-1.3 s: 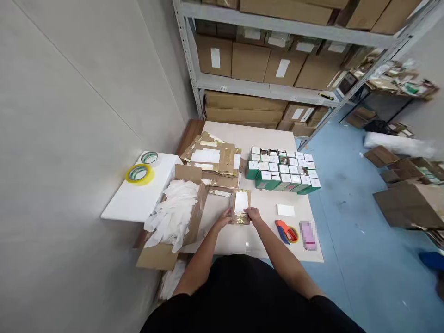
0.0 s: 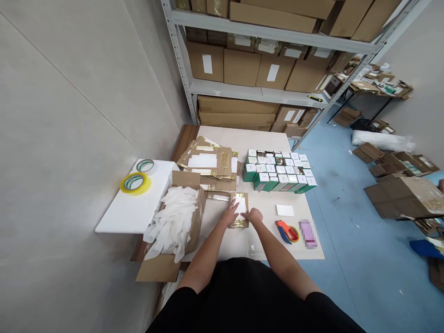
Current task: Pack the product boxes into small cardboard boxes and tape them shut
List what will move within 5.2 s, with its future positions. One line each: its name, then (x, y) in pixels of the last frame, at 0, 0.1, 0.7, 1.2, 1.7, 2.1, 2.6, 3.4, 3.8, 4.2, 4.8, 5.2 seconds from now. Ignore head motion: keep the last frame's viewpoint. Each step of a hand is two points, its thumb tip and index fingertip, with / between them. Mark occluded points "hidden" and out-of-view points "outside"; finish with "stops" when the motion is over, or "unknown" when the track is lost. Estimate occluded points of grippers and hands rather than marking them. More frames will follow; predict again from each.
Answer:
small taped cardboard box with white label: (239, 209) (240, 209) (252, 217) (250, 218) (251, 218) (256, 217) (257, 218) outside outside outside hidden hidden
left hand: (238, 214)/(240, 203) (239, 215)/(240, 203) (251, 227)/(252, 213) (251, 226)/(251, 213) (247, 227)/(242, 218) (254, 225)/(249, 217) (257, 230)/(248, 224) outside outside unknown

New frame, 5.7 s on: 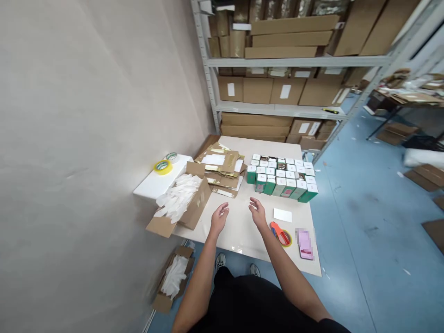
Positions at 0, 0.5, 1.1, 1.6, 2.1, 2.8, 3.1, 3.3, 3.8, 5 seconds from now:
orange and blue tape dispenser: (280, 234) (280, 234) (279, 233) (283, 225) (291, 211) (280, 210) (283, 209) (281, 202) (252, 191) (159, 185)
left hand: (229, 208)/(228, 204) (243, 204)/(245, 201) (242, 213)/(241, 211) (267, 209)/(265, 207) (291, 203)/(292, 203) (284, 186)/(285, 190) (285, 200)/(291, 195) (278, 203)/(283, 188) (225, 188)/(217, 173) (112, 214)/(106, 205)
right hand: (250, 205)/(250, 199) (266, 220)/(270, 214) (274, 238)/(278, 235) unknown

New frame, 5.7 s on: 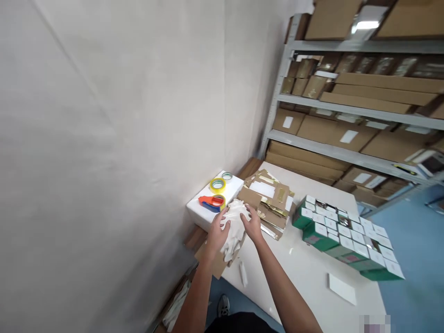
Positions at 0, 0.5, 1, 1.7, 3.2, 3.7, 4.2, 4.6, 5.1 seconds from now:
green and white product box: (314, 232) (314, 232) (314, 232) (318, 227) (303, 262) (295, 264) stops
left hand: (228, 221)/(227, 208) (316, 246)/(315, 231) (342, 259)/(341, 245) (319, 238)/(319, 226) (298, 259)/(297, 251) (292, 269)/(290, 256) (294, 264)/(298, 257) (298, 250)/(299, 249) (299, 261)/(300, 255)
right hand: (242, 214)/(244, 205) (330, 248)/(328, 239) (359, 261)/(359, 252) (335, 241)/(338, 235) (316, 263)/(311, 268) (304, 271)/(299, 268) unknown

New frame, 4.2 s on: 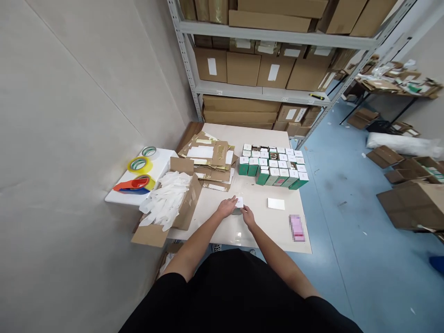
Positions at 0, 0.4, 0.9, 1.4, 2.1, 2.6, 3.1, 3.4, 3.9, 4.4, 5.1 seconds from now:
cream bottle with silver lid: hidden hidden hidden (237, 204) (236, 203) (241, 191) (243, 187) (239, 190) (238, 188) (244, 184) (245, 185)
left hand: (235, 207)/(239, 201) (235, 196)/(238, 194) (238, 204)/(240, 199) (235, 212)/(236, 196) (233, 213)/(236, 199) (237, 210)/(237, 196) (236, 202)/(235, 187) (244, 190)/(240, 170) (240, 182)/(231, 159) (248, 180)/(233, 156) (251, 178)/(234, 155)

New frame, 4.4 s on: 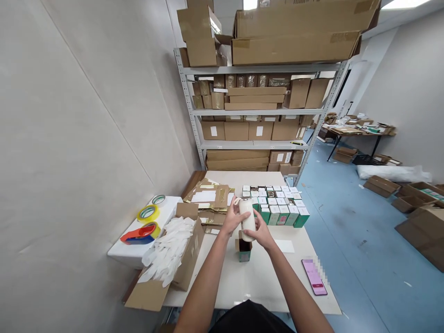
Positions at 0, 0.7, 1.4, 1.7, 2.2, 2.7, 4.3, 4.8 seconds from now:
cream bottle with silver lid: (247, 219) (248, 220) (246, 220) (248, 219) (248, 219) (250, 218) (243, 236) (246, 247)
left hand: (250, 214)/(236, 195) (252, 212)/(236, 194) (249, 207)/(236, 193) (251, 207)/(237, 192) (252, 208)/(238, 193) (251, 207)/(239, 194) (246, 239)/(243, 226) (246, 249)/(247, 242)
right hand: (244, 232)/(252, 208) (245, 231)/(254, 208) (246, 233)/(255, 209) (246, 232)/(258, 209) (248, 232)/(258, 209) (246, 232)/(258, 209) (252, 245)/(251, 254) unknown

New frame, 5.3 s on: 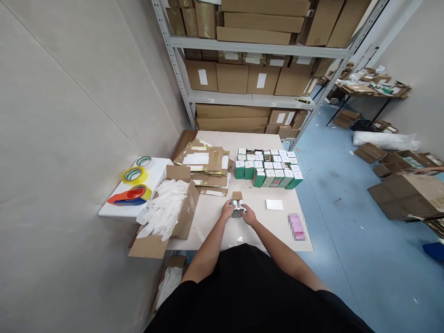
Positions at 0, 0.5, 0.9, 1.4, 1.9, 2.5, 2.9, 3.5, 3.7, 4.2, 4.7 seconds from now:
orange and blue tape dispenser: (130, 196) (130, 196) (130, 196) (130, 196) (130, 196) (130, 196) (130, 196) (130, 196) (130, 196) (130, 201) (144, 185)
green and white product box: (238, 209) (238, 208) (239, 207) (239, 205) (229, 195) (226, 196) stops
left hand: (236, 205)/(235, 201) (235, 212)/(238, 204) (236, 211)/(239, 205) (238, 213)/(241, 205) (228, 204)/(230, 193) (220, 201)/(222, 192) (220, 200)/(221, 192) (191, 215)/(185, 205) (163, 218)/(156, 208) (101, 240)/(95, 230) (93, 238)/(89, 229)
right hand: (241, 212)/(241, 205) (243, 211)/(244, 205) (245, 210)/(243, 208) (245, 210)/(245, 208) (234, 203)/(233, 196) (232, 202)/(233, 193) (241, 203)/(243, 195) (208, 207)/(209, 196) (180, 206)/(181, 194) (130, 205)/(132, 199) (145, 193)/(144, 190)

